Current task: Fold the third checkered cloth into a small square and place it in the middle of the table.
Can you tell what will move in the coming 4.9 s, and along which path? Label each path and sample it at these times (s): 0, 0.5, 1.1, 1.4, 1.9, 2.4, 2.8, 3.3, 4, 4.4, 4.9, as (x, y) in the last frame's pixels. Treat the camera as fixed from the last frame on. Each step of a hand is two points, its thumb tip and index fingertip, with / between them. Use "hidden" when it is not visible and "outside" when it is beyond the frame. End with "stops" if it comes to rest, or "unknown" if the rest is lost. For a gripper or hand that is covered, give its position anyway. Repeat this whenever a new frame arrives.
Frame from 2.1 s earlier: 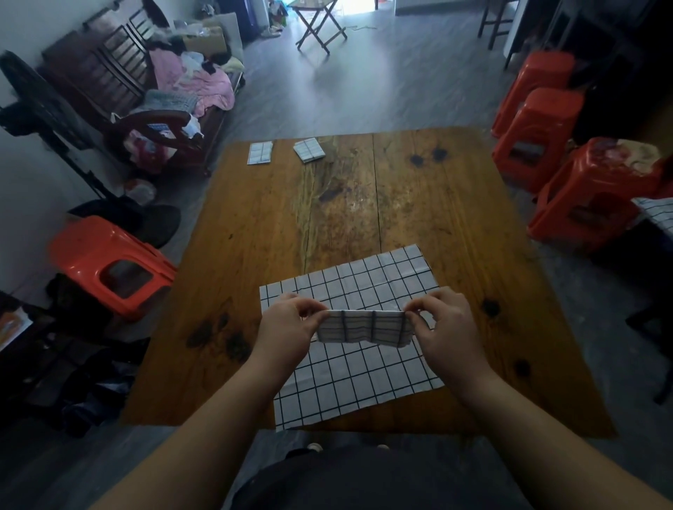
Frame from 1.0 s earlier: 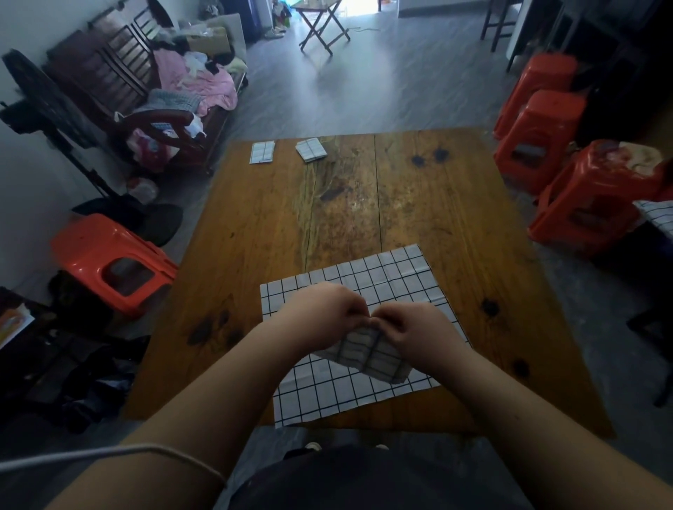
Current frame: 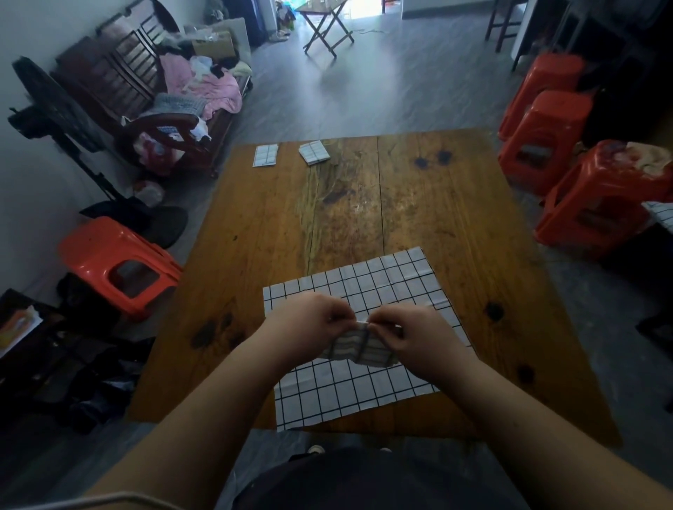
small folded checkered cloth: (361, 345) (366, 339) (369, 353) (362, 349) (357, 331) (362, 343) (375, 333) (370, 341) (370, 370) (380, 364) (377, 365)
left hand: (353, 315)/(356, 318) (329, 306)/(332, 309) (359, 323)/(362, 319) (352, 318)/(356, 319) (336, 305)/(338, 309) (334, 320)/(341, 324) (343, 326)/(349, 322) (332, 320)/(345, 319) (354, 334)/(356, 317) (348, 345)/(353, 344) (357, 334)/(360, 329)
right hand: (372, 324)/(366, 326) (386, 315)/(378, 317) (368, 324)/(361, 327) (378, 320)/(375, 326) (418, 300)/(373, 312) (380, 331)/(377, 316) (394, 328)/(390, 311) (408, 321)/(394, 323) (372, 332)/(370, 337) (377, 328)/(375, 330) (377, 326)/(375, 334)

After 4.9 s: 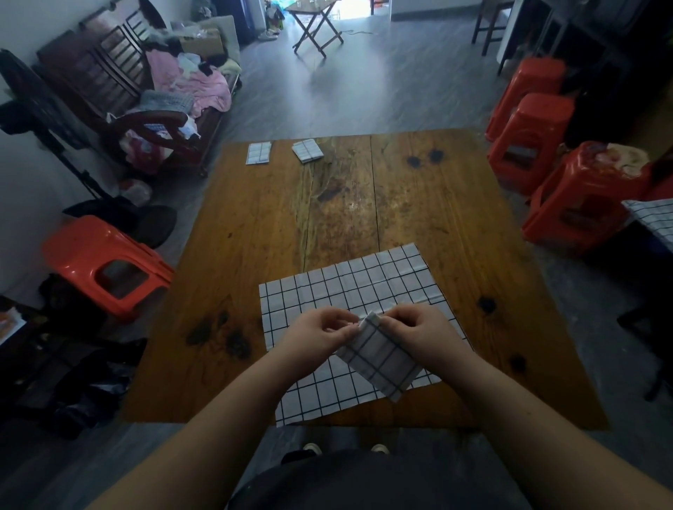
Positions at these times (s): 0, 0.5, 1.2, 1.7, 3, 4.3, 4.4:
small folded checkered cloth: (379, 355) (356, 340) (288, 373) (81, 452) outside (32, 129) (55, 119)
left hand: (358, 326)/(361, 321) (340, 295)/(342, 303) (272, 327)/(275, 332) (57, 414)/(67, 421) outside (29, 125)/(35, 128) (51, 114)/(56, 117)
right hand: (378, 318)/(376, 325) (382, 318)/(378, 328) (278, 339)/(277, 344) (178, 376)/(180, 390) outside (53, 129)/(54, 134) (75, 121)/(75, 125)

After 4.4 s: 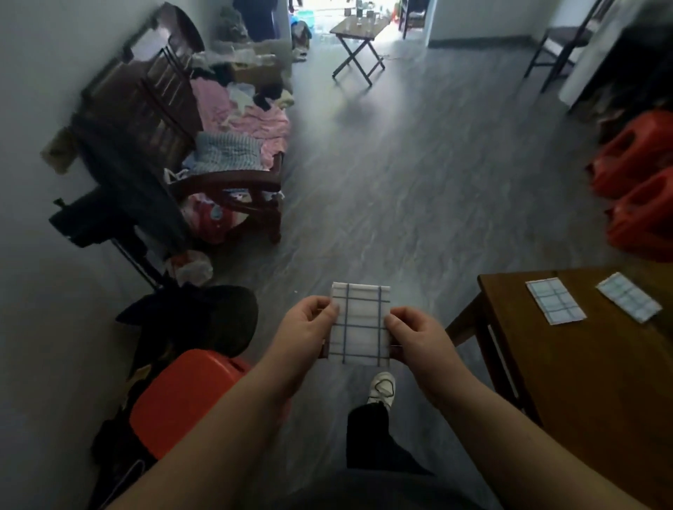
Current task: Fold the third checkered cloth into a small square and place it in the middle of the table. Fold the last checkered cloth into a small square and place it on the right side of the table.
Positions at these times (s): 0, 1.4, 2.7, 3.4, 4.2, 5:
small folded checkered cloth: (360, 324) (560, 127) outside outside stops
left hand: (336, 304)/(341, 307) (566, 100)/(572, 100) outside outside (444, 221)/(437, 247) outside
right hand: (387, 317)/(378, 321) (572, 123)/(574, 122) outside (657, 258)/(650, 278) (418, 194)/(394, 216) (342, 499)/outside

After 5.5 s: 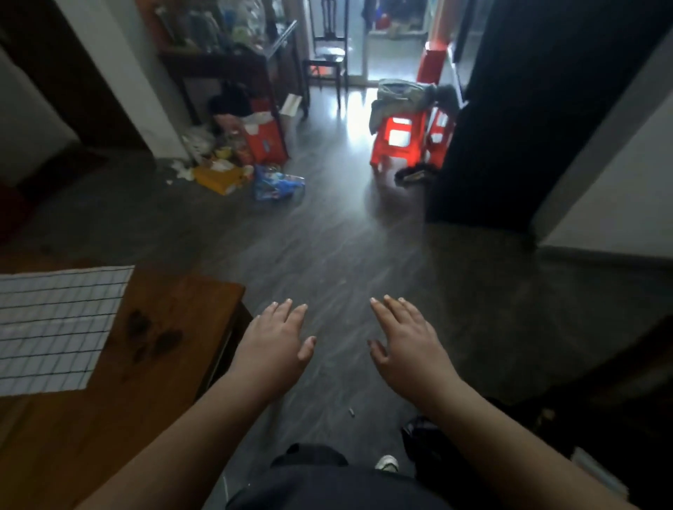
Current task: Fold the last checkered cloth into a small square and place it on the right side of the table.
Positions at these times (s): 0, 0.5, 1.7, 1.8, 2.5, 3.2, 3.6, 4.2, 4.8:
large white checkered cloth: (50, 326) (50, 326) (50, 326) (50, 326) (29, 330) (44, 334) (52, 330) (54, 314) (19, 288)
left hand: (314, 330)/(302, 297) (283, 206)/(267, 193) (140, 192)/(121, 206) (126, 205)/(105, 218) (76, 308)/(51, 333) (99, 265)/(88, 289) (116, 258)/(92, 283) (144, 260)/(118, 269) (54, 265)/(50, 274)
right hand: (368, 334)/(375, 291) (308, 202)/(307, 179) (147, 165)/(123, 169) (129, 178)/(105, 185) (68, 264)/(52, 284) (52, 269)/(34, 291) (99, 249)/(77, 271) (70, 245)/(70, 257) outside

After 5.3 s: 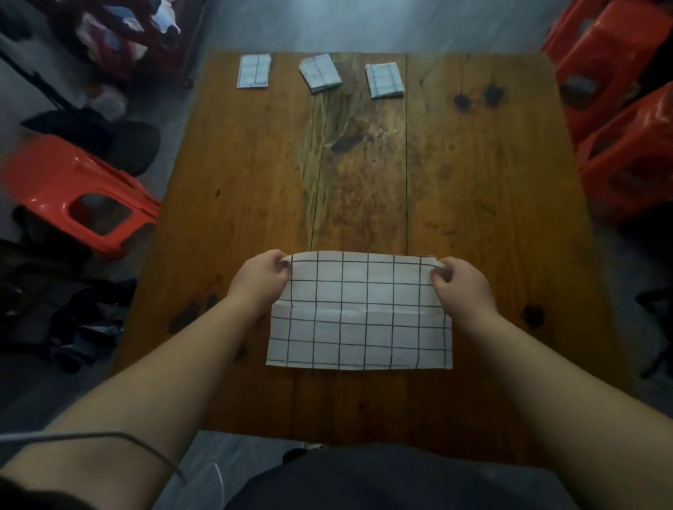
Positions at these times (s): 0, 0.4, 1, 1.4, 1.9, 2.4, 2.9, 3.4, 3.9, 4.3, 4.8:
large white checkered cloth: (361, 309) (359, 309) (354, 314) (351, 313) (351, 313) (351, 313) (351, 313) (351, 313) (352, 313) (349, 316) (329, 333)
left hand: (290, 261)/(291, 260) (287, 286)/(277, 257) (314, 403)/(316, 359) (286, 408)/(291, 361) (313, 405)/(311, 360) (309, 402)/(309, 361) (298, 405)/(293, 362) (308, 403)/(311, 362) (281, 395)/(280, 372) (303, 385)/(306, 341) (319, 366)/(339, 338)
right hand: (433, 268)/(433, 267) (426, 280)/(429, 260) (379, 398)/(376, 359) (393, 398)/(400, 358) (372, 405)/(380, 363) (394, 397)/(401, 359) (396, 398)/(408, 358) (397, 398)/(404, 359) (431, 359)/(451, 347) (419, 361)/(422, 358) (381, 379)/(374, 361)

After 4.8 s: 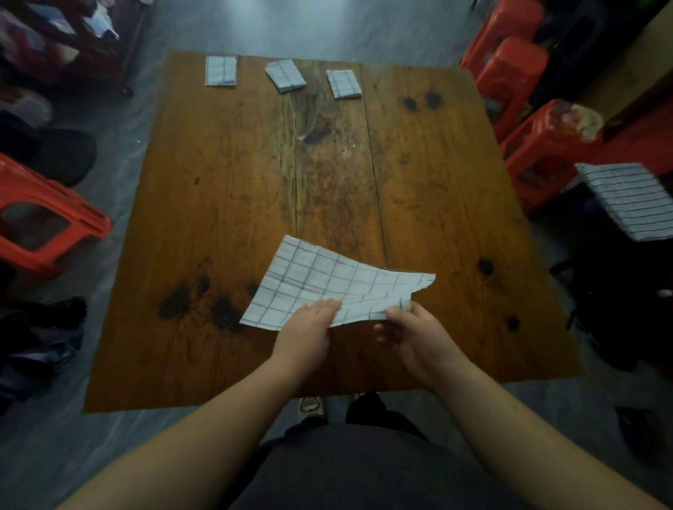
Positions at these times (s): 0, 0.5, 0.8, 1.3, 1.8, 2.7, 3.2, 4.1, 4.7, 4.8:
large white checkered cloth: (331, 287) (350, 272) (331, 284) (336, 283) (349, 268) (328, 278) (333, 304) (339, 282) (340, 297) (338, 288)
left hand: (323, 319)/(337, 294) (315, 278)/(329, 277) (300, 281)/(313, 274) (284, 297)/(291, 292) (277, 280)/(291, 279) (313, 249)/(328, 247) (321, 242)/(327, 247) (288, 265)/(303, 262) (350, 235)/(354, 245) (330, 220)/(336, 229)
right hand: (385, 311)/(376, 300) (406, 299)/(412, 275) (390, 284)/(374, 280) (390, 292)/(384, 281) (414, 295)/(399, 290) (374, 256)/(365, 237) (352, 266)/(347, 268) (385, 251)/(372, 258) (372, 264)/(362, 270) (385, 265)/(373, 269)

